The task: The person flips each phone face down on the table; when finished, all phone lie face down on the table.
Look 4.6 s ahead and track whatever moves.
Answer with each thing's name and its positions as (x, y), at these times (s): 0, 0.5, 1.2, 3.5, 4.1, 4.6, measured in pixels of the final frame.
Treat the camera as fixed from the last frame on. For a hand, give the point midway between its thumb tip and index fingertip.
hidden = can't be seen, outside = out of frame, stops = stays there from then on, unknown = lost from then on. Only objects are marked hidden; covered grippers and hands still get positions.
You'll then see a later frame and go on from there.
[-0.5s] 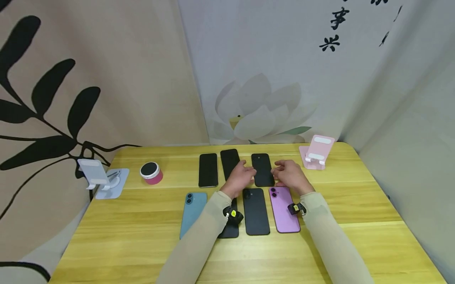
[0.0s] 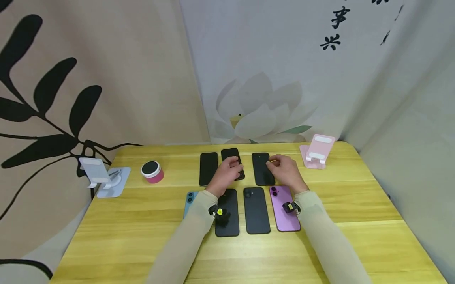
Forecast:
left hand: (236, 161) (221, 160) (221, 161) unknown
right hand: (264, 161) (240, 160) (236, 162) (236, 159) (240, 165) (240, 167)

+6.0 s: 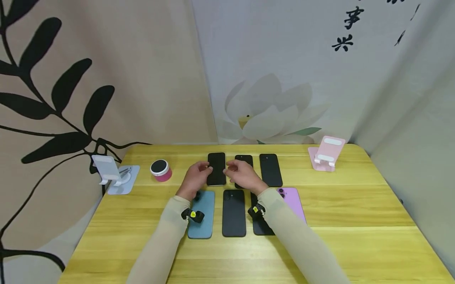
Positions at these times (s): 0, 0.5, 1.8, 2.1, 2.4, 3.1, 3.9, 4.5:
left hand: (206, 165) (203, 164) (215, 165) (221, 167) (222, 168) (212, 165) (206, 165) (206, 168)

